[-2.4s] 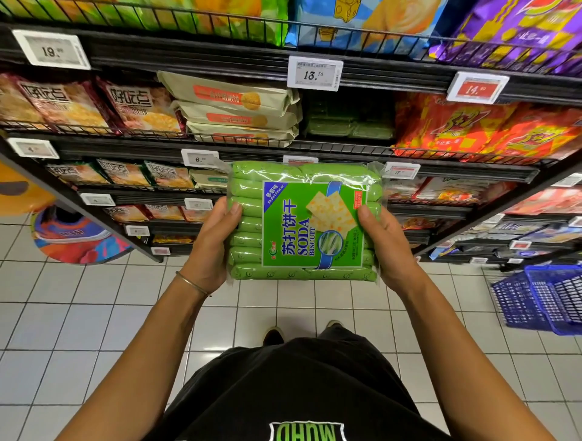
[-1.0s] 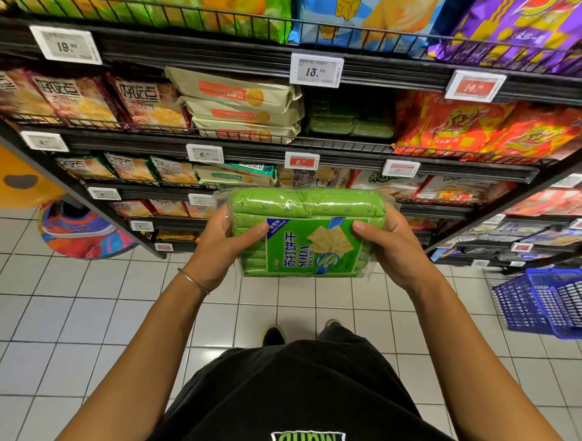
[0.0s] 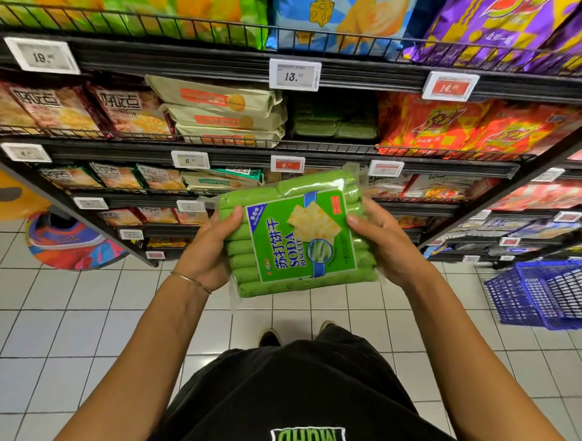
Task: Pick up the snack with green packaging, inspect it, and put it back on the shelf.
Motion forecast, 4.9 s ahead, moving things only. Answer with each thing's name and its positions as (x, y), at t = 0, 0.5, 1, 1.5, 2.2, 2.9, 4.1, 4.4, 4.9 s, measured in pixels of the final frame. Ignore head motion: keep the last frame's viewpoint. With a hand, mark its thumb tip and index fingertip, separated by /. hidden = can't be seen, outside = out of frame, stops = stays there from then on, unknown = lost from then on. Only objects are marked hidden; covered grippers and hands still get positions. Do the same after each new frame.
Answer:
green soda biscuit pack: (296, 233) (317, 223) (308, 233) (304, 218) (294, 212) (290, 213) (276, 191) (277, 192) (276, 206)
left hand: (244, 210)/(256, 203) (251, 214)/(274, 206) (247, 223)/(272, 223) (236, 218)/(253, 212) (204, 188)/(258, 205) (215, 186)/(257, 192) (194, 187)/(233, 197) (213, 198)/(225, 187) (217, 193)/(232, 193)
right hand: (346, 219)/(336, 201) (373, 204)/(350, 205) (356, 215)/(328, 225) (356, 215)/(330, 217) (358, 216)/(335, 194) (358, 200)/(329, 195) (337, 202)/(335, 190) (344, 200)/(333, 194) (339, 213)/(327, 210)

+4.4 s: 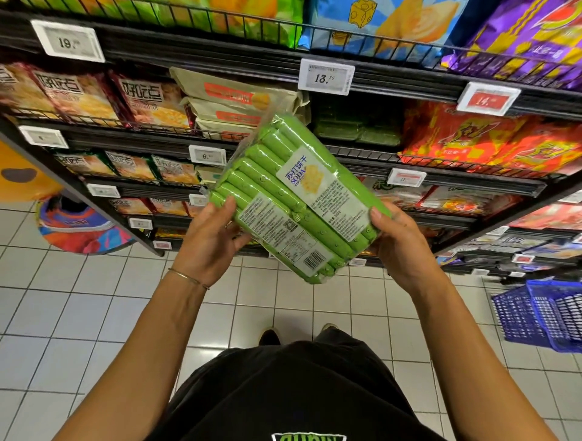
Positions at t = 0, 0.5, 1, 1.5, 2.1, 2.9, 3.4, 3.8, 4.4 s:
green soda biscuit pack: (298, 198) (297, 213) (285, 217) (282, 225) (360, 197) (378, 131) (375, 120) (375, 121) (374, 126)
left hand: (233, 200)/(244, 189) (238, 195)/(251, 196) (240, 203)/(252, 198) (234, 190)/(257, 193) (292, 197)/(269, 183) (323, 128)/(321, 121) (327, 117)/(326, 120) (343, 116)/(331, 124) (356, 141)/(332, 127)
right hand: (368, 212)/(355, 204) (362, 226)/(349, 220) (349, 230)/(362, 210) (333, 250)/(354, 201) (385, 231)/(381, 214) (419, 142)/(416, 146) (406, 126)/(409, 131) (398, 136)/(410, 135) (390, 155)/(408, 141)

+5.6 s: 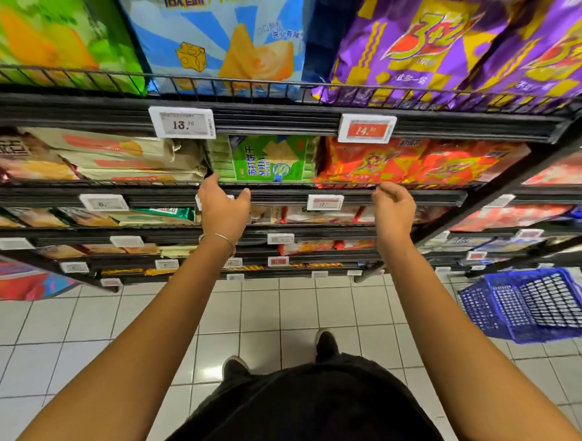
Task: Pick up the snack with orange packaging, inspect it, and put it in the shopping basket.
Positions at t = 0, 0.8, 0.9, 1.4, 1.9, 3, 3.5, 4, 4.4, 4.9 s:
orange 3+2 biscuit pack: (371, 162) (373, 162) (374, 161) (378, 160) (377, 167) (360, 226) (331, 245) (315, 267) (291, 278) (272, 283)
left hand: (247, 188)/(218, 175) (357, 172)/(350, 154) (356, 170)/(353, 160) (357, 158)/(343, 145) (351, 160)/(329, 142) (324, 213)/(317, 217) (284, 230)/(292, 232) (247, 244)/(268, 247) (232, 255)/(244, 261) (198, 258)/(203, 270)
right hand: (378, 193)/(381, 185) (404, 168)/(406, 166) (405, 168)/(406, 166) (418, 159)/(419, 159) (431, 159)/(428, 149) (402, 204)/(384, 209) (381, 224)/(361, 226) (377, 249)/(355, 248) (351, 261)/(340, 265) (346, 258)/(336, 274)

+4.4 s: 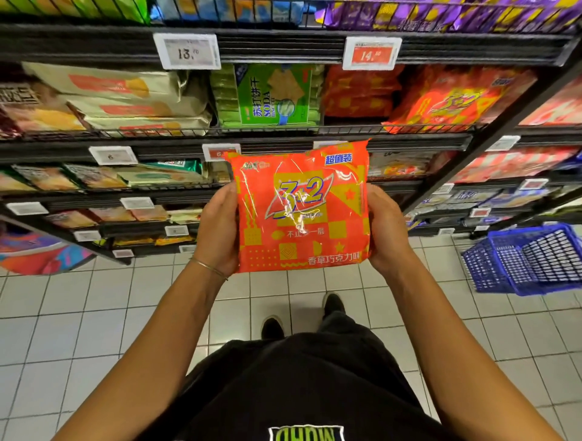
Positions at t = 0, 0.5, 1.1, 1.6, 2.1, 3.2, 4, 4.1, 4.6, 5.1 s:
orange 3+2 biscuit pack: (301, 208) (282, 215) (284, 216) (278, 217) (264, 204) (276, 211) (290, 208) (290, 210) stops
left hand: (244, 184)/(255, 190) (211, 190)/(216, 202) (212, 193)/(251, 202) (228, 197)/(256, 205) (214, 193)/(244, 197) (222, 192)/(249, 201) (234, 197)/(249, 207) (231, 198)/(246, 211) (230, 205)/(246, 211) (222, 198)/(239, 206)
right hand: (358, 188)/(347, 193) (353, 187)/(344, 203) (328, 183)/(328, 187) (327, 179)/(317, 194) (321, 189)/(323, 201) (341, 190)/(334, 201) (330, 183)/(319, 186) (329, 184)/(320, 184) stops

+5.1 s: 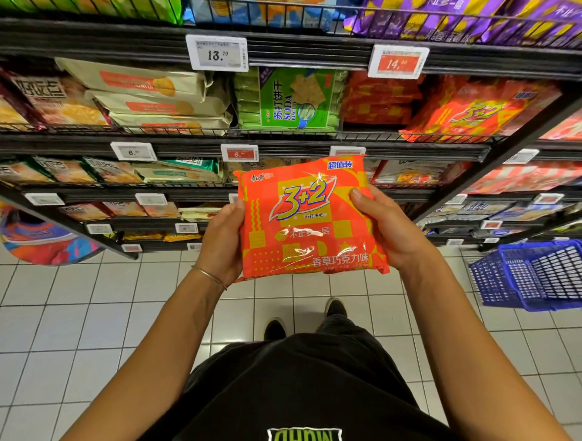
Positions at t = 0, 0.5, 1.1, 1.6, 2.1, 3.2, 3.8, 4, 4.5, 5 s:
orange 3+2 biscuit pack: (307, 217) (300, 221) (298, 225) (294, 230) (299, 223) (299, 228) (297, 221) (283, 216) (302, 224) (307, 207)
left hand: (242, 199)/(257, 207) (232, 199)/(241, 212) (239, 200)/(265, 214) (231, 182)/(261, 200) (251, 186)/(272, 190) (245, 191)/(276, 201) (242, 202)/(266, 204) (255, 221)/(287, 225) (238, 183)/(275, 189) (288, 191)/(289, 188)
right hand: (349, 194)/(340, 187) (343, 198)/(328, 201) (356, 183)/(334, 196) (347, 198)/(328, 207) (342, 195)/(331, 190) (349, 181)/(324, 191) (361, 182)/(330, 191) (364, 175)/(326, 195) (350, 191)/(328, 200) (308, 221)/(287, 252)

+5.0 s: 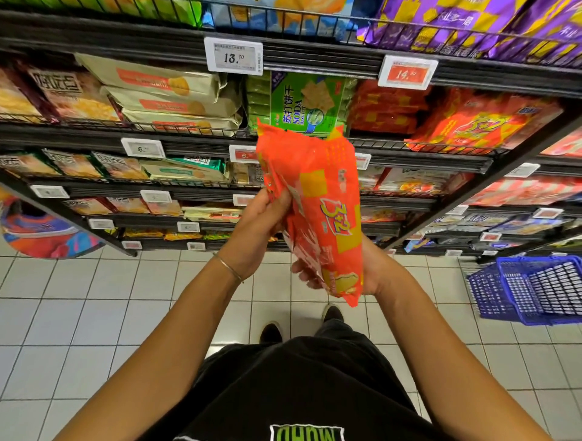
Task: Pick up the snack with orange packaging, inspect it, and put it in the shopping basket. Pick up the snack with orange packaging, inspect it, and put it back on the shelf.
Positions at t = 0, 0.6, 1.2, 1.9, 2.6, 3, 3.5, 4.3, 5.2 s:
orange 3+2 biscuit pack: (314, 209) (317, 206) (335, 245) outside outside outside (505, 295) (497, 299) (497, 299)
left hand: (297, 192)/(296, 190) (284, 192)/(293, 202) (319, 241)/(314, 232) outside outside outside (509, 286)/(507, 289) outside (551, 314)/(533, 300)
right hand: (314, 222)/(292, 252) (349, 181)/(323, 185) (375, 218)/(340, 222) outside outside outside (524, 285)/(515, 290) outside outside

